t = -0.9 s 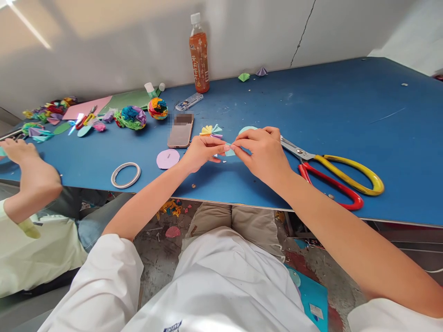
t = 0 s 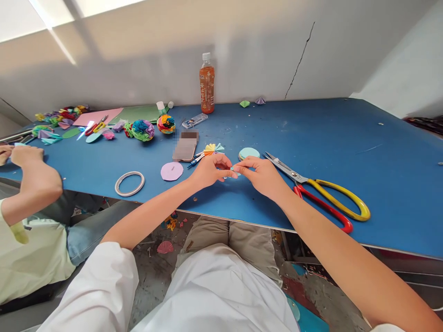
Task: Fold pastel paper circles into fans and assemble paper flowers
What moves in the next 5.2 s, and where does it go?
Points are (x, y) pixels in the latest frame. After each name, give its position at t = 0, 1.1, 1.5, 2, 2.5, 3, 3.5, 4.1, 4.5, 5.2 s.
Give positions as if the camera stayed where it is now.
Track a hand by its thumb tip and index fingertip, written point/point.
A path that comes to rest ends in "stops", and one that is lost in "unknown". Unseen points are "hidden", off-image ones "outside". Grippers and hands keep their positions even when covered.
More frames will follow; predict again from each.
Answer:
light teal folded paper fan: (234, 172) (231, 158) (229, 156) (233, 154) (228, 158) (230, 159) (231, 160) (232, 158) stops
left hand: (241, 177)/(231, 169) (229, 164)/(224, 162) (231, 165)/(222, 160) (233, 167)/(227, 157) (233, 166)/(229, 153) (233, 167)/(228, 156) (232, 167)/(232, 159) (230, 163)/(228, 152) (230, 162)/(228, 152) (230, 158)/(225, 151)
right hand: (235, 167)/(231, 172) (236, 162)/(234, 158) (234, 165)/(232, 157) (235, 160)/(233, 155) (236, 158)/(232, 156) (236, 159)/(232, 157) (238, 160)/(230, 154) (235, 164)/(230, 156) (237, 163)/(231, 158) (237, 163)/(228, 159)

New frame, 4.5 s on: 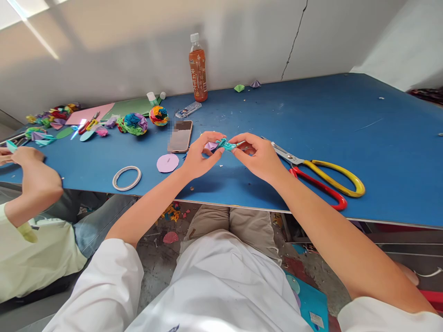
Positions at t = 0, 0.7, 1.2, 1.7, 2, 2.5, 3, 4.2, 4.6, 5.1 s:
light teal folded paper fan: (226, 145) (223, 143) (225, 145) (226, 145) (226, 148) (226, 149) (227, 153) stops
left hand: (224, 148)/(222, 138) (223, 144)/(219, 137) (219, 143)/(217, 141) (229, 152)/(226, 151) (226, 146)/(224, 150) (227, 147)/(225, 149) (227, 149)/(227, 153) stops
right hand: (231, 149)/(226, 145) (232, 149)/(222, 146) (229, 150)/(227, 148) (227, 147)/(230, 149) (228, 148)/(228, 150) (230, 148)/(226, 147) (229, 147)/(225, 149) (240, 143)/(239, 147) (230, 150)/(230, 152) (233, 148)/(232, 152)

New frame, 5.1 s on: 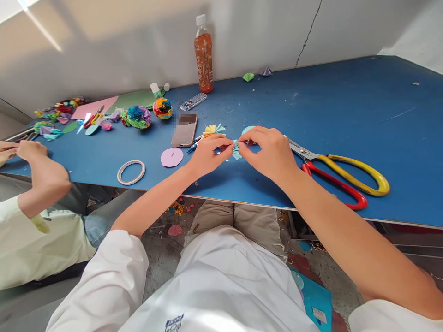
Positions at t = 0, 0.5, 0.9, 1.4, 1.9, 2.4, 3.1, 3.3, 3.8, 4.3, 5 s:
light teal folded paper fan: (236, 150) (236, 149) (233, 149) (232, 147) (235, 148) (238, 153) (237, 150) (238, 150) (237, 136) (238, 141) (237, 144)
left hand: (234, 146)/(234, 149) (231, 144)/(234, 148) (230, 142)/(232, 146) (228, 142)/(231, 146) (231, 142)/(234, 145) (236, 148)/(236, 150) (235, 145)/(236, 148) (238, 148)/(235, 151) (235, 146)/(236, 143) (230, 142)/(237, 140) (237, 144)/(234, 144)
right hand: (241, 142)/(239, 146) (255, 135)/(249, 135) (241, 143)/(234, 143) (241, 147)/(233, 147) (241, 144)/(239, 147) (238, 145)/(241, 149) (239, 143)/(238, 147) (239, 144)/(237, 150) (238, 138)/(234, 132) (241, 141)/(238, 132) (237, 145)/(233, 134)

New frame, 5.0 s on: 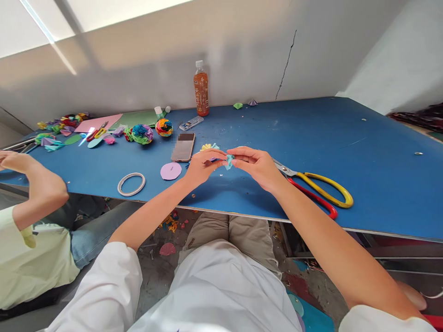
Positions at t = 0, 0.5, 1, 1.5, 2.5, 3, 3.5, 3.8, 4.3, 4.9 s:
light teal folded paper fan: (229, 161) (223, 158) (223, 173) (223, 173) (226, 175) (228, 182) (230, 183) (228, 177) (229, 178) (225, 170)
left hand: (229, 161)/(227, 161) (225, 157)/(221, 158) (225, 169)/(224, 165) (225, 169)/(225, 165) (228, 171)/(227, 169) (232, 179)/(229, 175) (233, 177)/(231, 172) (228, 171)/(229, 168) (230, 169)/(231, 168) (234, 178)/(238, 172)
right hand: (229, 162)/(225, 153) (242, 149)/(237, 146) (296, 180)/(306, 178) (271, 155)/(271, 157) (270, 155)/(268, 159) (266, 148)/(269, 145) (230, 172)/(231, 174) (232, 172)/(231, 175) (231, 170)/(230, 174) (235, 169)/(233, 169)

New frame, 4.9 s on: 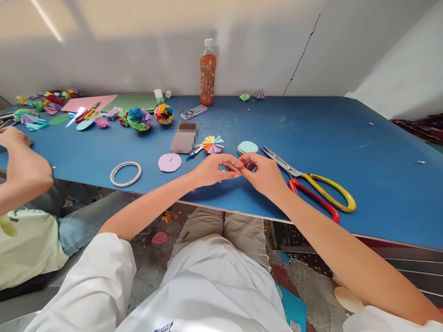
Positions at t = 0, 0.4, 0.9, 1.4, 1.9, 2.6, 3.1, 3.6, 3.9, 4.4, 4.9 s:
light teal folded paper fan: (229, 166) (227, 161) (227, 160) (231, 156) (233, 152) (231, 155) (232, 156) (232, 157) (231, 156) (231, 157) (230, 151)
left hand: (239, 175)/(243, 168) (218, 150)/(222, 151) (224, 160)/(221, 163) (231, 150)/(230, 151) (232, 146)/(230, 149) (234, 146)/(231, 150) (235, 148)/(230, 152) (233, 149)/(231, 153) (232, 148)/(230, 152) (231, 147)/(230, 150) (230, 145)/(229, 148)
right hand: (240, 165)/(238, 165) (240, 163)/(244, 166) (231, 158)/(223, 157) (233, 153)/(234, 154) (234, 146)/(236, 148) (236, 146)/(229, 147) (236, 148)/(230, 152) (238, 148)/(231, 151) (239, 147)/(234, 151) (237, 147)/(239, 149) (251, 139)/(248, 140)

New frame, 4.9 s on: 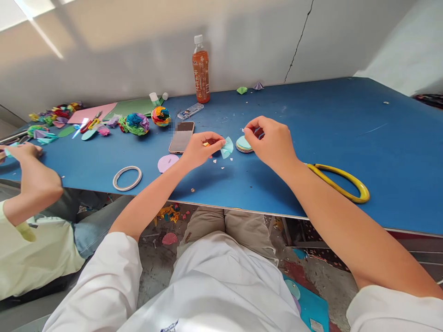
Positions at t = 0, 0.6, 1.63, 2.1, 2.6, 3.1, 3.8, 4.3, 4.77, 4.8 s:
light teal folded paper fan: (226, 148) (224, 148) (231, 146) (232, 149) (231, 148) (229, 146) (230, 145) (230, 137) (230, 142) (229, 142)
left hand: (225, 142)/(225, 145) (222, 142)/(222, 145) (226, 144)/(230, 140) (230, 145)/(231, 142) (228, 142)/(230, 141) (229, 138)/(230, 142) (233, 149)/(225, 150) (226, 144)/(223, 140) (225, 136)/(224, 131) (226, 136)/(224, 132)
right hand: (247, 133)/(244, 134) (228, 150)/(223, 150) (232, 141)/(232, 143) (233, 142)/(234, 143) (232, 141)/(233, 139) (232, 140)/(230, 142) (235, 142)/(228, 150) (232, 134)/(227, 131) (230, 140)/(226, 136) (229, 141)/(226, 135)

